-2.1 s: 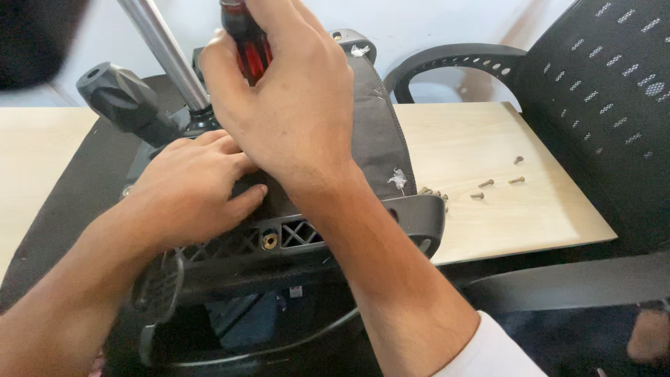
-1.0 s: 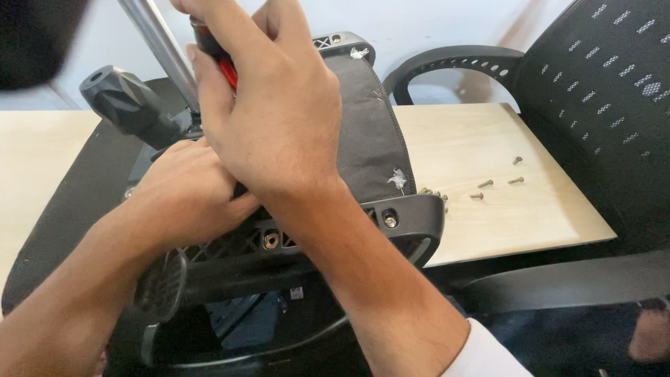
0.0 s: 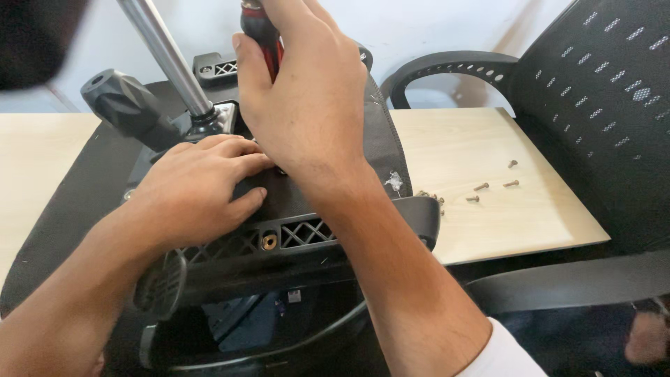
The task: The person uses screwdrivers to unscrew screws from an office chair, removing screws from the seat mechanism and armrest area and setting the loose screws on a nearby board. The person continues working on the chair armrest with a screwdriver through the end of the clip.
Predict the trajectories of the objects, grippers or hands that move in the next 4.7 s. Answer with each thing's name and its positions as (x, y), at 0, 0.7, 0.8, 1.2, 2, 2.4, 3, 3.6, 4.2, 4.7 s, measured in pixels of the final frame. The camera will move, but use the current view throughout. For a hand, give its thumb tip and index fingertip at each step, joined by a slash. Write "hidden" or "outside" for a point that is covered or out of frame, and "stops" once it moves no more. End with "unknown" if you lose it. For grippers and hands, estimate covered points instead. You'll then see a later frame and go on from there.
red and black screwdriver: (270, 54) (273, 59) (275, 58) (268, 59) (265, 62) (266, 62) (268, 65) (247, 63) (262, 59) (270, 68)
left hand: (261, 195)/(273, 155) (259, 196)/(275, 157) (259, 195)/(275, 156) (262, 194)/(272, 155) (260, 195)/(267, 155) (261, 195)/(268, 153) (262, 195)/(269, 154) (258, 195)/(267, 170) (259, 195)/(272, 162) (261, 196)/(271, 159)
right hand: (241, 34)/(252, 1) (231, 33)/outside (243, 40)/(257, 5) (240, 41)/outside (217, 27)/(236, 5) (232, 35)/(237, 16) (231, 37)/(235, 4) (198, 48)/(212, 18) (237, 38)/(248, 21) (239, 45)/(260, 15)

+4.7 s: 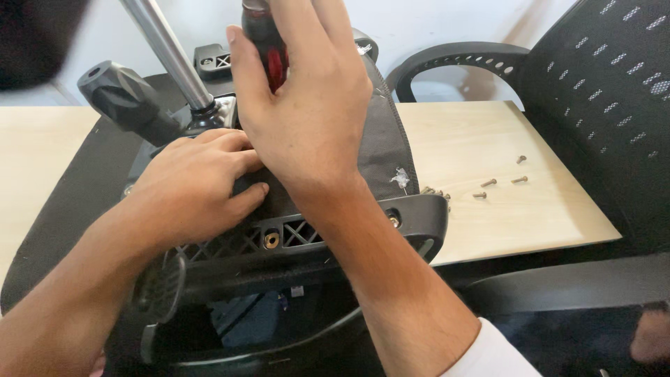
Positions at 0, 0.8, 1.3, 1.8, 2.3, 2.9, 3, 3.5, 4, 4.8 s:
red and black screwdriver: (272, 61) (292, 49) (291, 47) (280, 51) (262, 58) (295, 49) (288, 56) (284, 55) (283, 64) (303, 62)
left hand: (262, 193)/(273, 155) (259, 191)/(280, 152) (259, 189)/(282, 152) (262, 191)/(275, 155) (261, 192)/(274, 159) (261, 191)/(277, 151) (260, 191)/(278, 151) (261, 191)/(267, 144) stops
right hand: (240, 36)/(261, 3) (255, 17)/outside (268, 30)/(277, 7) (246, 23)/outside (212, 24)/(229, 4) (269, 28)/outside (254, 32)/(276, 6) (253, 26)/outside (241, 27)/(261, 6) (265, 17)/(276, 2)

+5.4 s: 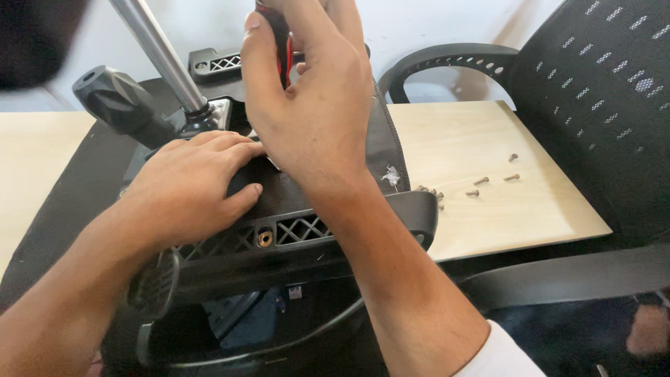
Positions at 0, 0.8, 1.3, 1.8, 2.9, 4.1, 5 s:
red and black screwdriver: (284, 58) (249, 76) (258, 70) (232, 71) (204, 77) (268, 60) (244, 69)
left hand: (257, 190)/(261, 141) (256, 192)/(254, 162) (257, 192)/(252, 162) (257, 190)/(245, 176) (247, 190)/(241, 188) (255, 192)/(268, 155) (255, 193)/(260, 171)
right hand: (256, 25)/(261, 17) (212, 63)/(222, 15) (237, 60)/(235, 14) (192, 52)/(199, 13) (187, 67)/(169, 19) (240, 39)/outside (218, 57)/(212, 4)

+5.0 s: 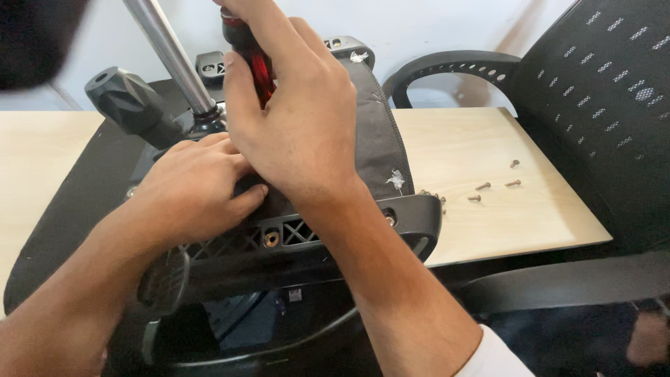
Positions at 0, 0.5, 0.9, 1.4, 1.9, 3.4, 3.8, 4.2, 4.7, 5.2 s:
red and black screwdriver: (259, 71) (274, 64) (262, 70) (263, 68) (263, 66) (286, 57) (268, 60) (259, 65) (250, 72) (213, 71)
left hand: (261, 193)/(266, 171) (260, 192)/(274, 156) (261, 192)/(269, 168) (263, 193)/(268, 168) (263, 193)/(267, 160) (263, 192)/(276, 148) (263, 192)/(269, 150) (262, 196)/(268, 159) (261, 196)/(259, 171) (265, 187)/(255, 183)
right hand: (233, 59)/(231, 8) (235, 42)/(252, 8) (234, 59)/(233, 11) (241, 49)/(241, 6) (227, 44)/outside (249, 37)/(270, 0) (241, 46)/outside (213, 47)/outside (218, 52)/outside (186, 66)/(163, 8)

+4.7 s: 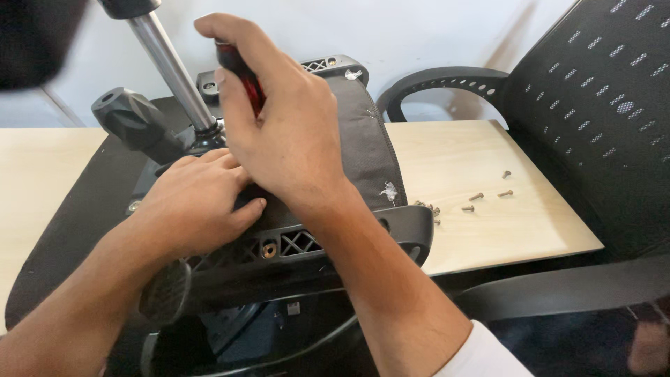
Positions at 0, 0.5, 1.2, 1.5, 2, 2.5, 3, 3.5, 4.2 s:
red and black screwdriver: (249, 90) (214, 89) (215, 87) (216, 89) (268, 96) (248, 99) (250, 99) (375, 97) (321, 91)
left hand: (261, 206)/(259, 183) (264, 197)/(255, 194) (266, 203)/(252, 195) (270, 200)/(260, 191) (265, 204)/(269, 166) (267, 205)/(260, 184) (265, 201)/(258, 180) (266, 195)/(263, 164) (283, 177)/(282, 165)
right hand: (219, 73)/(207, 20) (189, 86)/(169, 34) (189, 82)/(171, 26) (204, 93)/(181, 32) (240, 93)/(242, 34) (216, 102)/(223, 52) (239, 97)/(227, 38) (394, 72)/(457, 47) (295, 71)/(333, 30)

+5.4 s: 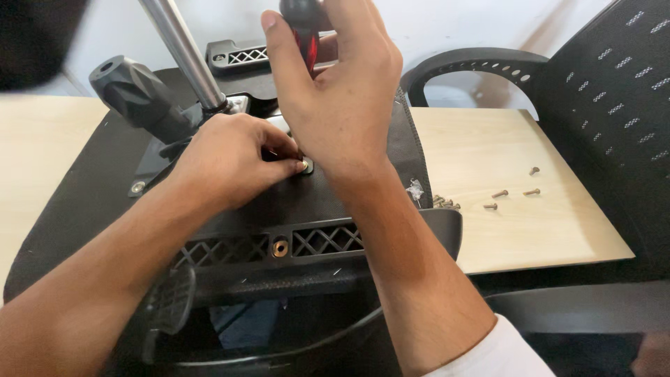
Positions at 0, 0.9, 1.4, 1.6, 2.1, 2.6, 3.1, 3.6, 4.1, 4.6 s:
red and black screwdriver: (307, 54) (271, 75) (291, 66) (286, 66) (286, 66) (288, 60) (284, 57) (297, 55) (293, 53) (285, 48)
left hand: (297, 168)/(294, 154) (292, 145)/(284, 133) (294, 164)/(281, 152) (293, 161)/(280, 149) (288, 160)/(273, 155) (291, 161)/(276, 156) (297, 161)/(283, 146) (296, 167)/(291, 153) stops
right hand: (272, 21)/outside (247, 58)/(254, 26) (251, 32)/(280, 8) (256, 42)/(277, 18) (254, 46)/(278, 5) (248, 33)/outside (255, 32)/outside (267, 25)/(291, 8) (262, 32)/(291, 11) (244, 18)/(277, 2)

